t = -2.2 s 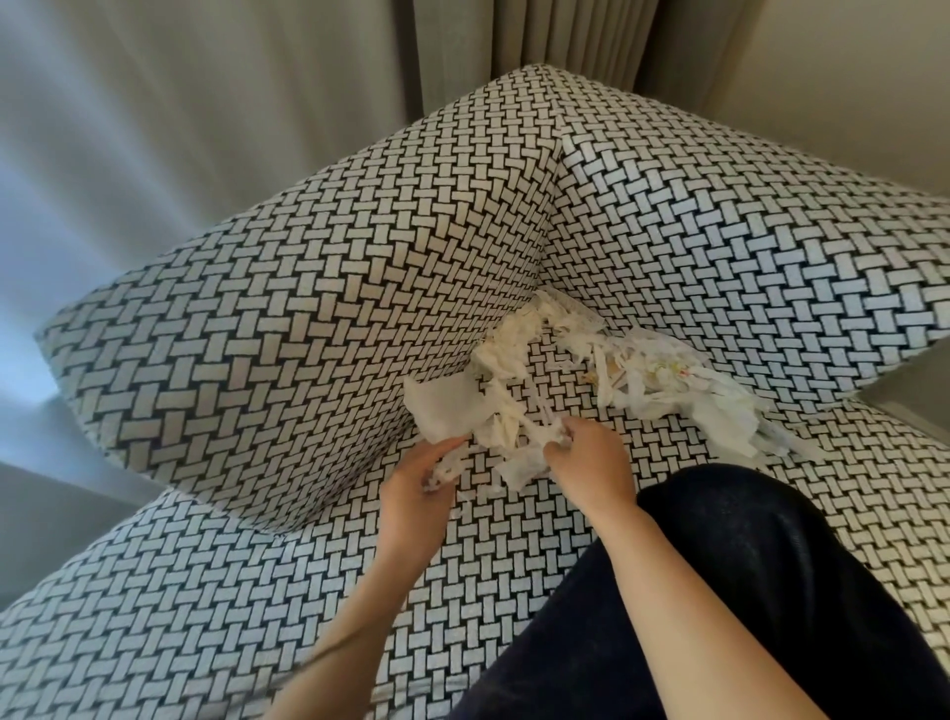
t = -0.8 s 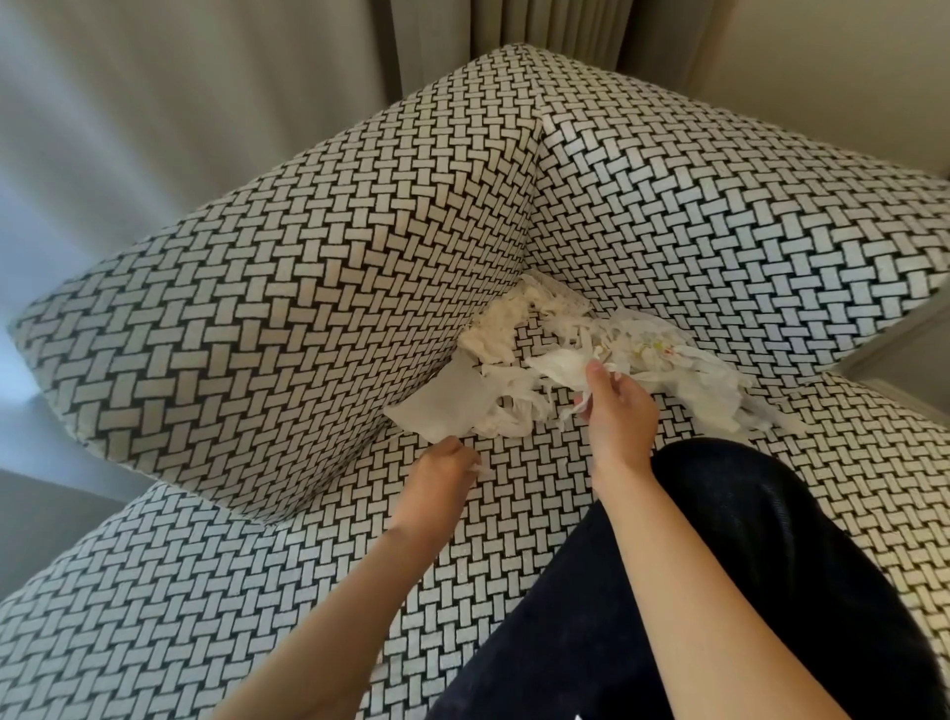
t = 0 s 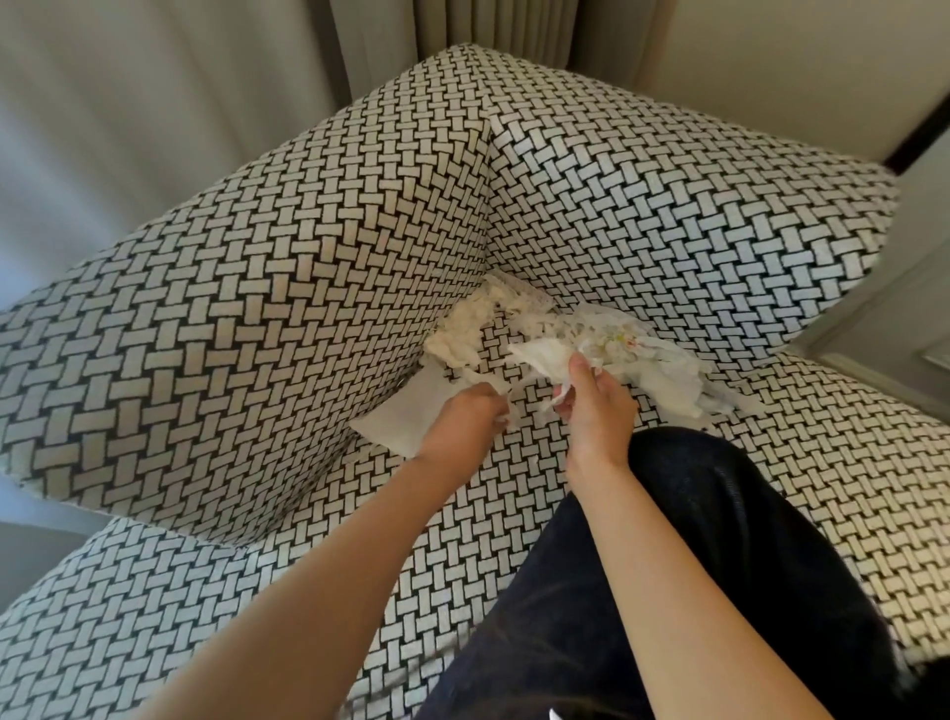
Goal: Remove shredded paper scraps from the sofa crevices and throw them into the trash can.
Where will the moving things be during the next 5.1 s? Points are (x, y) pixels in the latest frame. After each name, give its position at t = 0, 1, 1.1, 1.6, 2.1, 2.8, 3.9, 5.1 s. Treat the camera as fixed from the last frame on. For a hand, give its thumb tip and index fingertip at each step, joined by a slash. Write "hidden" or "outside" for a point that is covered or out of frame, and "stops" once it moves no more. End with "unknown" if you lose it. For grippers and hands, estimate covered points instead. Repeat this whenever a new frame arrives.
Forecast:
ragged white tissue scrap: (546, 358) outside outside outside outside hidden hidden hidden
thin twisted tissue shred: (509, 417) outside outside outside hidden hidden hidden hidden
flat white napkin with logo: (404, 414) (404, 414) (404, 414) (404, 414) (404, 414) (404, 414) (404, 414) (452, 424)
crumpled torn tissue piece: (487, 383) (487, 383) (487, 383) (487, 383) (487, 383) (487, 383) (487, 383) (528, 359)
left hand: (503, 415)/(505, 410) outside outside outside outside outside (422, 421)/(430, 407) (414, 420)/(417, 365)
right hand: (575, 355)/(564, 381) outside outside outside outside outside (475, 445)/(479, 399) (536, 376)/(528, 386)

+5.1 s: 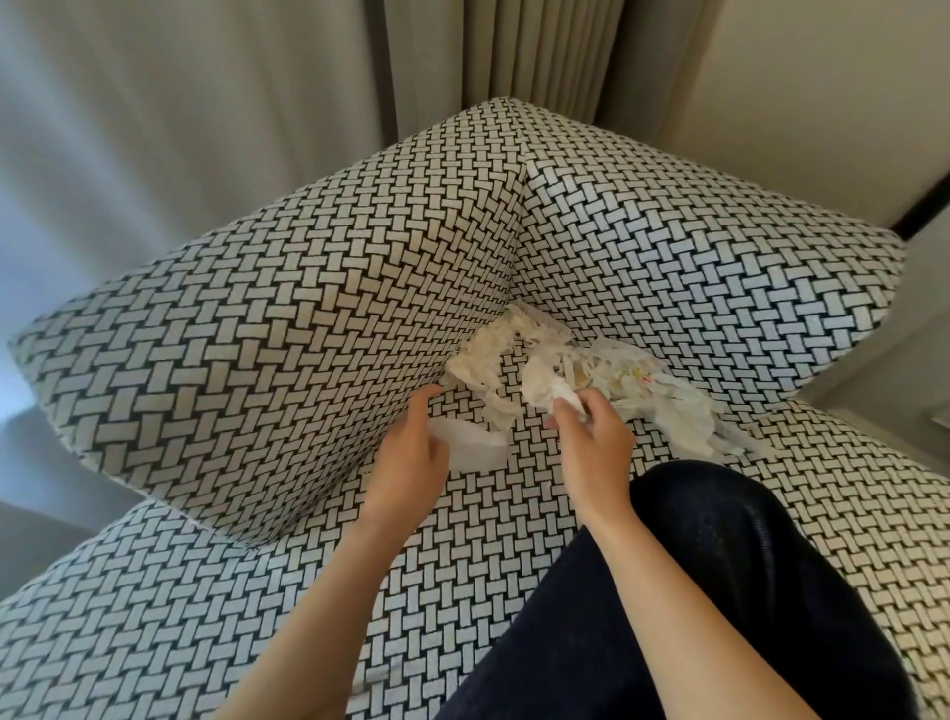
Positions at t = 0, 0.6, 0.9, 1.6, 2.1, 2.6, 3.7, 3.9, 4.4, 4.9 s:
flat white napkin with logo: (468, 444) (495, 466) (473, 447) (453, 495) (461, 484) (472, 459) outside outside outside outside
crumpled torn tissue piece: (548, 384) (559, 378) (552, 380) (548, 387) (546, 389) (633, 366) outside outside hidden hidden
left hand: (434, 436)/(441, 383) (457, 447)/(476, 414) (449, 423)/(453, 407) (436, 471)/(422, 419) (435, 466)/(446, 432) (464, 425)/(466, 417) outside outside outside outside
right hand: (557, 401)/(548, 410) (566, 396)/(558, 409) (561, 395)/(555, 408) (555, 401)/(548, 411) (554, 405)/(548, 415) (635, 386)/(624, 381) outside outside outside outside

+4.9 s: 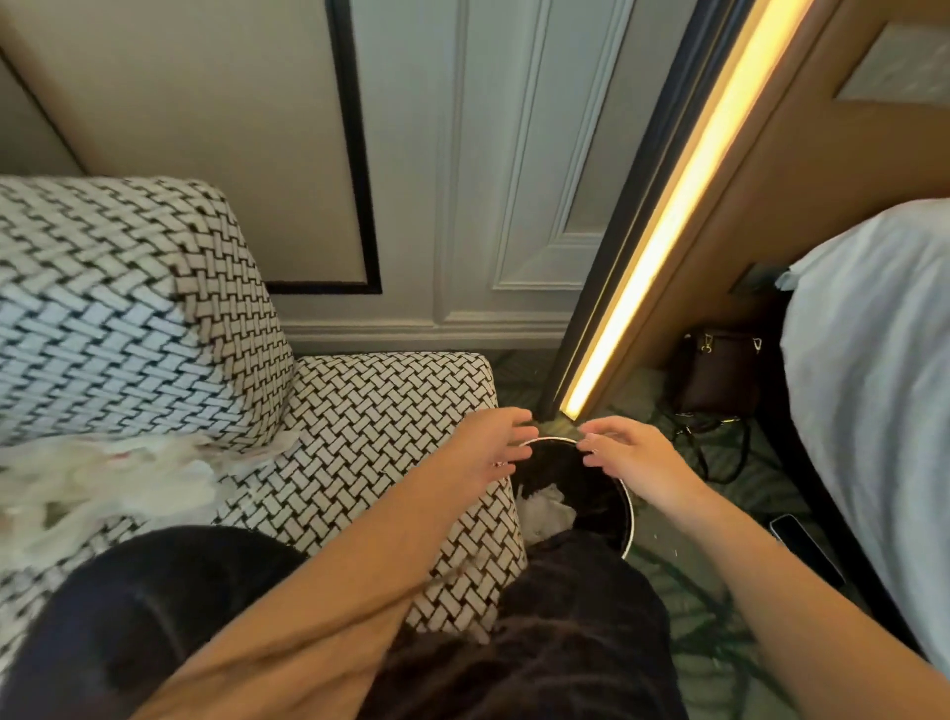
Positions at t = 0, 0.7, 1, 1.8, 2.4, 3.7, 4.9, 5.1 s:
left hand: (521, 417)/(530, 414) outside/(49, 414) outside outside outside outside outside outside
right hand: (582, 437)/(572, 430) (28, 450)/(29, 439) outside outside outside outside outside outside

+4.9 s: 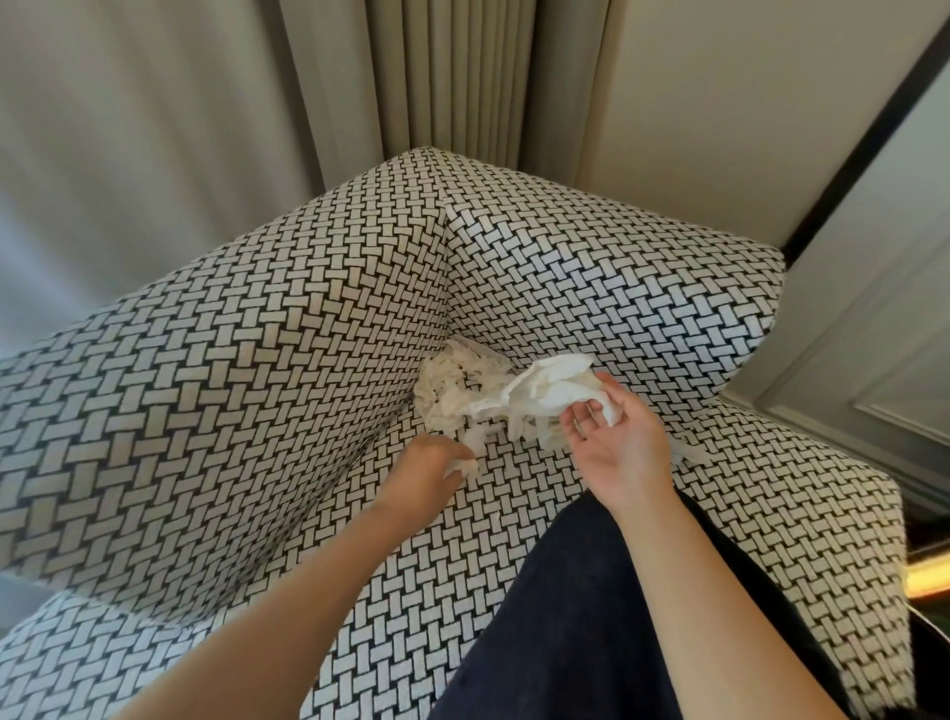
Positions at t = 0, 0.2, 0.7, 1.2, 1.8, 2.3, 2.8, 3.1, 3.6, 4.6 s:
large crumpled white tissue: (549, 387) (590, 389) (859, 508) outside outside outside hidden hidden hidden hidden
small white tissue wad: (463, 468) (491, 433) (718, 416) outside outside outside outside hidden hidden hidden
left hand: (462, 466)/(474, 444) (488, 433)/(504, 393) (697, 425)/(718, 402) (930, 557)/outside outside outside outside (947, 512)/outside (596, 386)/(608, 377) (488, 436)/(502, 421)
right hand: (594, 381)/(587, 371) (640, 382)/(638, 370) (890, 496)/(870, 475) outside outside outside outside outside (645, 392)/(630, 384) (557, 403)/(548, 413)

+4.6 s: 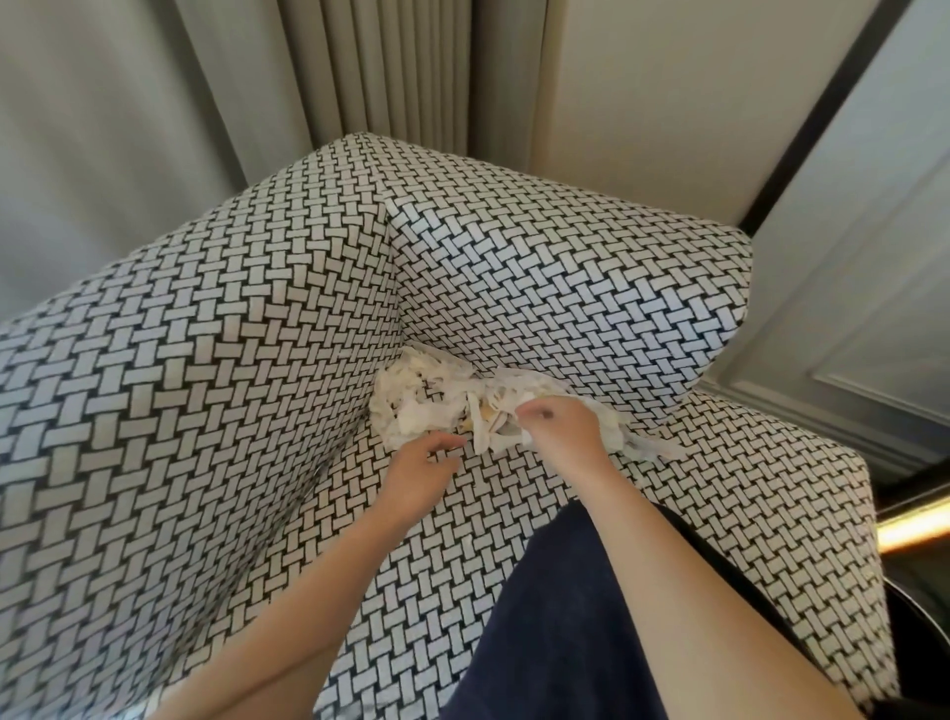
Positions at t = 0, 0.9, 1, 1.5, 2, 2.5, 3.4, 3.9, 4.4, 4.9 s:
tan paper scrap: hidden (489, 418) (487, 418) (477, 411) (497, 393) (708, 428) hidden hidden hidden hidden
tapered white tissue strip: hidden (553, 425) (553, 426) (552, 430) (566, 415) (815, 501) outside outside hidden hidden
left hand: (454, 453)/(468, 434) (468, 420)/(475, 414) (463, 423)/(473, 426) (454, 412)/(461, 437) (480, 391)/(498, 401) (692, 417)/(706, 435) outside (946, 570)/(924, 579) (901, 446)/(894, 455) (583, 341)/(600, 344)
right hand: (525, 413)/(516, 423) (570, 397)/(562, 380) (572, 397)/(564, 380) (568, 399)/(562, 381) (577, 403)/(591, 362) (806, 477)/(809, 450) outside outside outside (704, 376)/(678, 368)

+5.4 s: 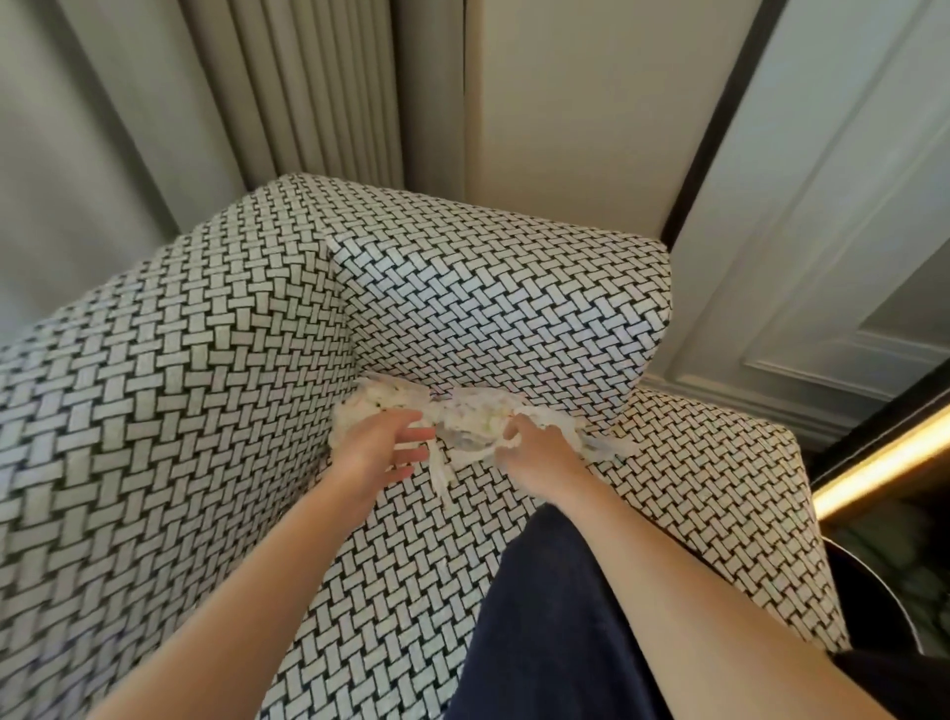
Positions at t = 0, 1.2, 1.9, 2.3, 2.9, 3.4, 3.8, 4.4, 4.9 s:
long translucent paper strip: hidden (528, 376) (621, 354) (620, 350) (619, 346) (664, 408) (866, 456) outside (925, 543)
folded white tissue piece: (554, 465) (554, 465) (561, 437) (529, 441) (504, 459) (549, 419) (755, 424) (884, 542) (898, 613)
left hand: (412, 410)/(423, 413) (481, 452)/(497, 448) (575, 434)/(559, 417) (535, 428)/(530, 427) (511, 467)/(505, 434) (547, 417)/(521, 389) (742, 431)/(725, 398) (886, 543)/(861, 533) (878, 533)/(849, 527)
right hand: (495, 446)/(500, 436) (566, 374)/(561, 376) (669, 401)/(652, 398) (661, 396)/(649, 395) (652, 383)/(637, 390) (709, 429)/(693, 436) (920, 505)/(898, 498) outside outside/(939, 575)

